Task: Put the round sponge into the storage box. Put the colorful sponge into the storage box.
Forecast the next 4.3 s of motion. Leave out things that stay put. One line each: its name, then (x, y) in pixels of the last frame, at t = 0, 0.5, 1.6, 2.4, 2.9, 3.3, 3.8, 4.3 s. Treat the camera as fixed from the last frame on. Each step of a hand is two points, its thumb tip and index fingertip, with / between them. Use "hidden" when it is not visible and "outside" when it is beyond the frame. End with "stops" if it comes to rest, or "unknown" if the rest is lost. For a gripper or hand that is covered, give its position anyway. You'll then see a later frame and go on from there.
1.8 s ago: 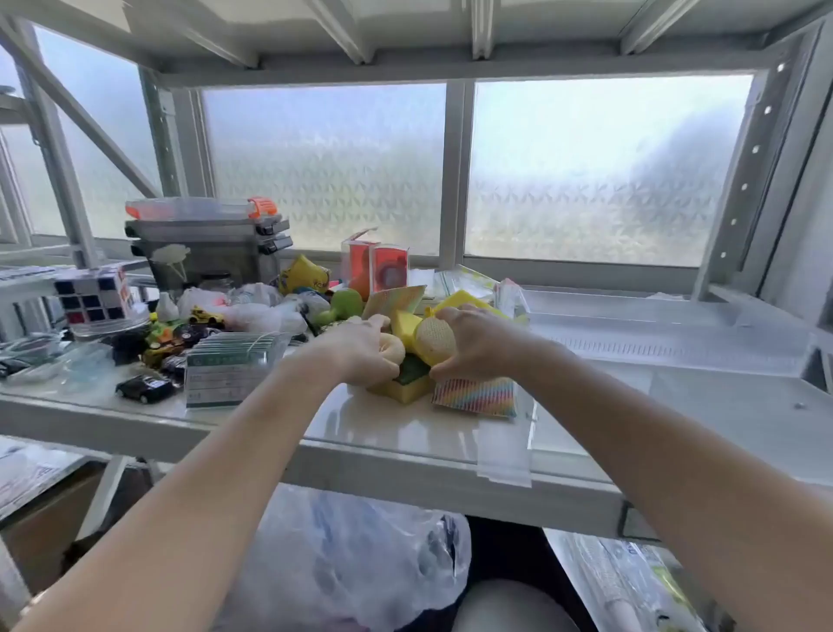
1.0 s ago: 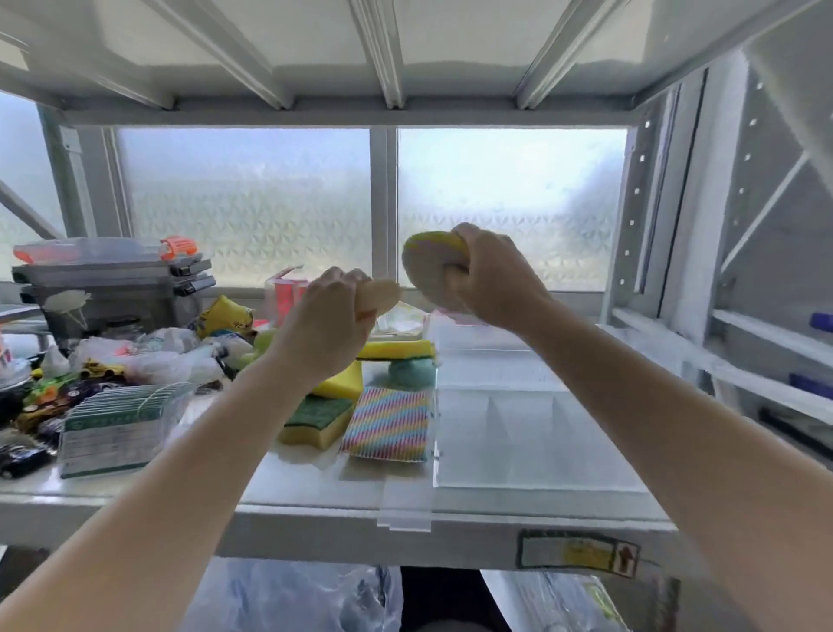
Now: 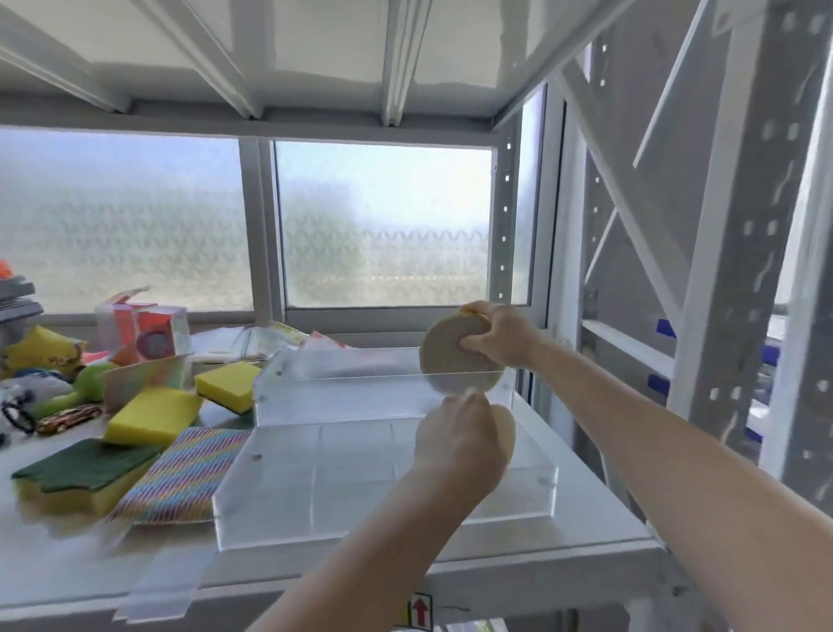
round gray and yellow sponge: (461, 353) (455, 363) (445, 365) stops
round beige sponge: (501, 431) (529, 436) (449, 483) hidden hidden hidden (437, 476) (437, 476)
wavy green and yellow sponge: (86, 476) (86, 476) (86, 476) (86, 476) (92, 475) (53, 451) (166, 368) (255, 454)
rainbow striped sponge: (186, 474) (186, 474) (186, 474) (186, 474) (181, 483) (144, 457) (300, 273) (296, 328)
left hand: (493, 418)/(483, 413) (526, 440)/(520, 420) (430, 434)/(454, 437) (92, 434)/(62, 394) (123, 459)/(59, 419) (68, 422)/(26, 393) (158, 328)/(154, 313) (250, 418)/(241, 397)
right hand: (458, 340)/(455, 310) (474, 338)/(457, 318) (441, 330)/(435, 314) (134, 450)/(167, 387) (140, 526)/(203, 444) (117, 490)/(166, 401) (286, 265)/(326, 210) (274, 329)/(308, 274)

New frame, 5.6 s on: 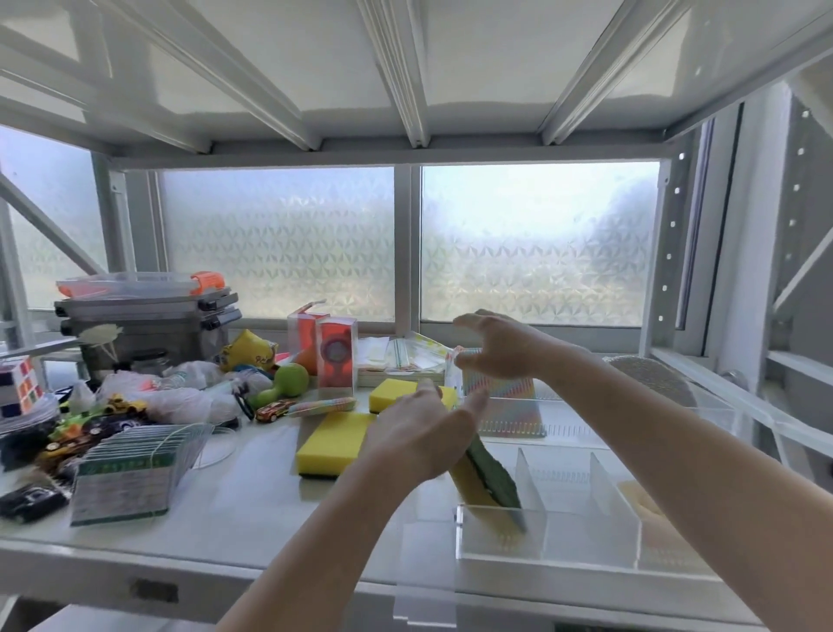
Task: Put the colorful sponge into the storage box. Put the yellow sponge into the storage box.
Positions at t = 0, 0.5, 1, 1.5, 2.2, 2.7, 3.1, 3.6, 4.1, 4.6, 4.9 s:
yellow rectangular sponge: (335, 443) (335, 443) (345, 438) (339, 431) (535, 311) (766, 422) (765, 453) (751, 465) (757, 470) (757, 473) (747, 470)
yellow rectangular sponge: (406, 396) (406, 396) (407, 403) (400, 339) (632, 276) (819, 419) outside (814, 459) (825, 464) (818, 468) (812, 462)
left hand: (482, 384)/(439, 384) (328, 436)/(314, 436) (373, 439)/(318, 391) (369, 433)/(299, 370) (564, 311)/(479, 282) (805, 442)/(689, 388) (783, 482)/(716, 423) (772, 504)/(706, 429) (788, 513)/(709, 436) (794, 515)/(711, 442) (789, 513)/(704, 438)
right hand: (450, 358)/(450, 315) (386, 382)/(385, 366) (390, 423)/(411, 393) (377, 357)/(396, 301) (591, 269)/(615, 210) (772, 407)/(762, 369) (777, 422)/(773, 411) (775, 417)/(755, 418) (733, 460)/(746, 414) (733, 463)/(744, 439) (727, 465)/(742, 440)

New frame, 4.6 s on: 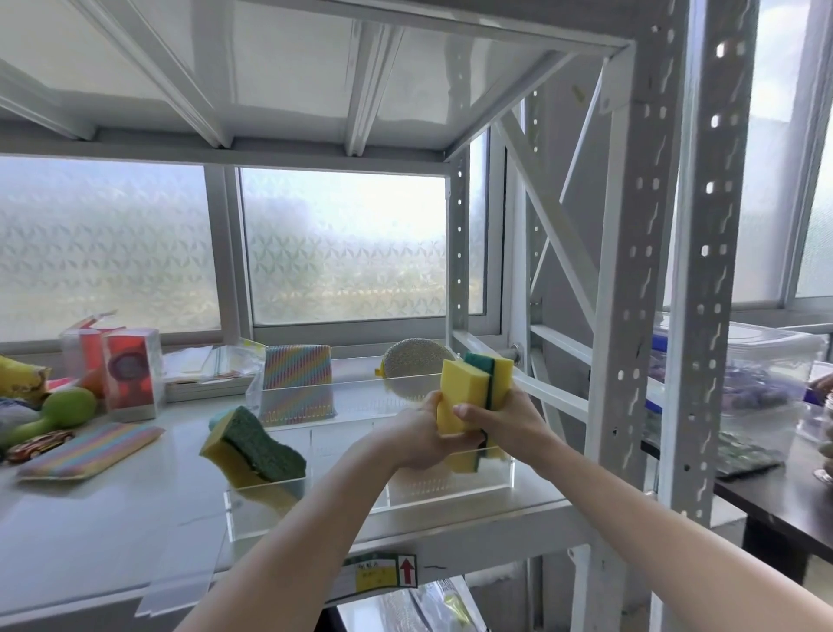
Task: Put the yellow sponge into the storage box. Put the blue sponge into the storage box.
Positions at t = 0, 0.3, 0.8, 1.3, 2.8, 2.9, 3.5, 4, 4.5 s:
yellow rectangular sponge: (463, 413) (459, 413) (456, 419) (452, 417) (435, 414) stops
yellow rectangular sponge: (493, 401) (489, 398) (485, 406) (485, 412) hidden hidden hidden hidden (470, 392)
round blue sponge: (230, 422) (230, 422) (230, 422) (230, 422) (230, 422) (230, 422) (236, 426) (216, 349) (373, 362)
rainbow striped sponge: (92, 451) (92, 451) (92, 451) (92, 451) (92, 451) (92, 451) (107, 447) (97, 354) (285, 313)
left hand: (486, 438)/(454, 397) (484, 438)/(450, 395) (482, 441)/(450, 412) (470, 437)/(434, 399) (119, 392)/(110, 358) (94, 418)/(81, 381) (116, 460)/(94, 421) (119, 347)/(79, 345) (260, 316)/(252, 308)
right hand: (455, 409)/(462, 390) (452, 412)/(458, 391) (446, 411)/(453, 398) (488, 385)/(466, 396) (157, 338)/(188, 319) (137, 370)/(167, 347) (220, 441)/(229, 417) (190, 366)/(198, 324) (333, 358)/(371, 330)

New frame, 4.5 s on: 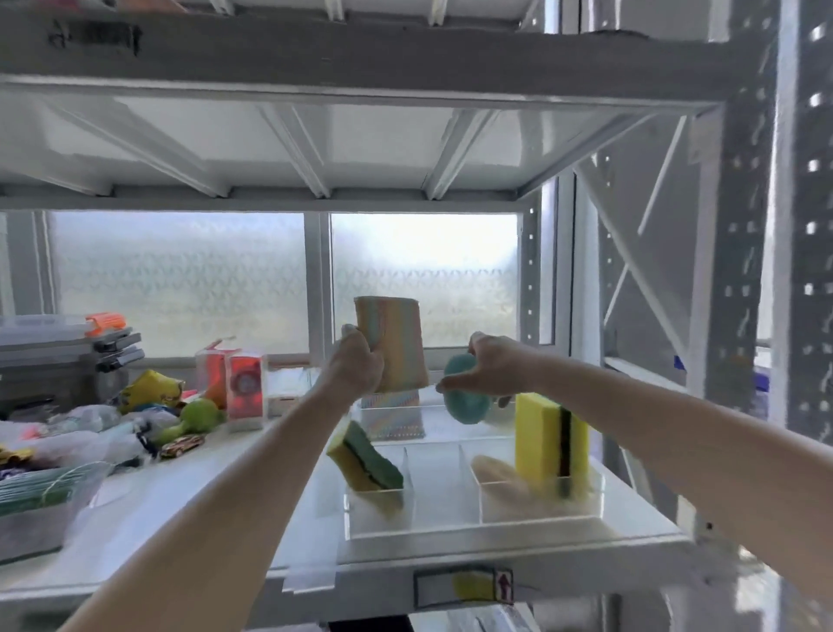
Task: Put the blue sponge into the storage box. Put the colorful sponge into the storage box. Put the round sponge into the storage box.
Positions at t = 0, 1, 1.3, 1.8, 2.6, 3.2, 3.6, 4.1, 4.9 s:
round blue sponge: (466, 388) (441, 482) (440, 489) stops
rainbow striped sponge: (391, 343) (393, 391) (392, 394) (391, 393) (387, 388) (390, 393) (402, 389) stops
left hand: (369, 344)/(361, 338) (376, 391)/(372, 392) (382, 400)/(368, 396) (372, 391)/(377, 389) (373, 394)/(375, 401) (371, 382)/(364, 387) (443, 356)/(429, 324) (485, 404)/(477, 376) (470, 381)/(461, 352)
right hand: (434, 383)/(463, 360) (401, 470)/(457, 453) (402, 417)/(453, 428) (407, 396)/(412, 402) (410, 397)/(403, 406) (409, 386)/(418, 396) (491, 371)/(502, 350) (516, 395)/(505, 366) (514, 371)/(512, 375)

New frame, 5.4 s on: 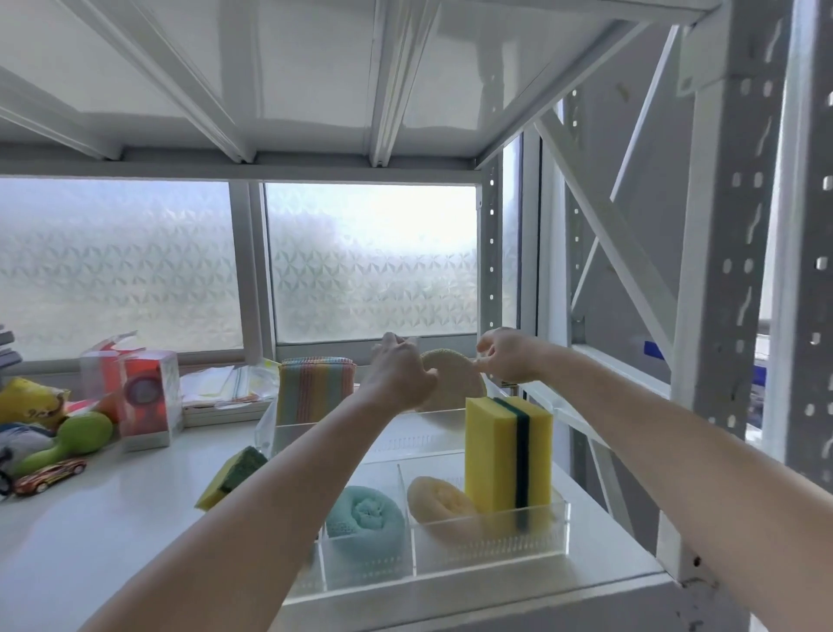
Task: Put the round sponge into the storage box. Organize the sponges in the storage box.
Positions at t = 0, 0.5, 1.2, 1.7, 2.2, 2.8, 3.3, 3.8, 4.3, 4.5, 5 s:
yellow rectangular sponge: (495, 460) (495, 460) (495, 460) (495, 460) (495, 460) (494, 483) (501, 482) (490, 493) stops
yellow rectangular sponge: (535, 457) (535, 457) (535, 457) (535, 457) (535, 457) (541, 488) (547, 487) (533, 488) stops
left hand: (433, 368)/(414, 335) (423, 400)/(424, 368) (421, 403)/(422, 356) (415, 393)/(417, 350) (416, 387)/(413, 342) (503, 480)/(467, 420) (511, 485)/(474, 425) (431, 471)/(412, 423) (411, 495)/(412, 466) (388, 493)/(392, 471) (387, 528)/(391, 493)
right hand: (470, 361)/(477, 351) (467, 394)/(498, 379) (490, 384)/(484, 381) (476, 370)/(477, 373) (478, 365)/(485, 366) (465, 412)/(495, 399) (479, 413)/(496, 409) (434, 396)/(444, 354) (436, 511)/(432, 470) (424, 514)/(426, 473) (412, 539)/(424, 482)

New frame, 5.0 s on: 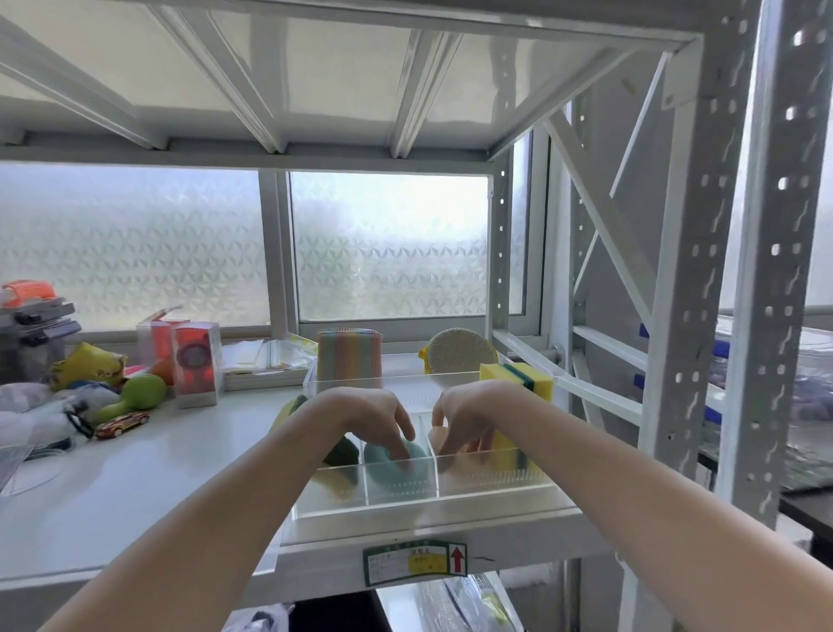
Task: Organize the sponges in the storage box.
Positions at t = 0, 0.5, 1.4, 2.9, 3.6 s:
wavy green and yellow sponge: (325, 451) (325, 451) (325, 451) (310, 447) (309, 445)
left hand: (414, 462)/(415, 439) (419, 465)/(417, 440) (417, 459)/(414, 436) (321, 451)/(330, 413) (313, 454)/(326, 401)
right hand: (434, 470)/(442, 432) (436, 475)/(442, 433) (442, 477)/(446, 443) (368, 469)/(368, 434) (365, 460)/(374, 425)

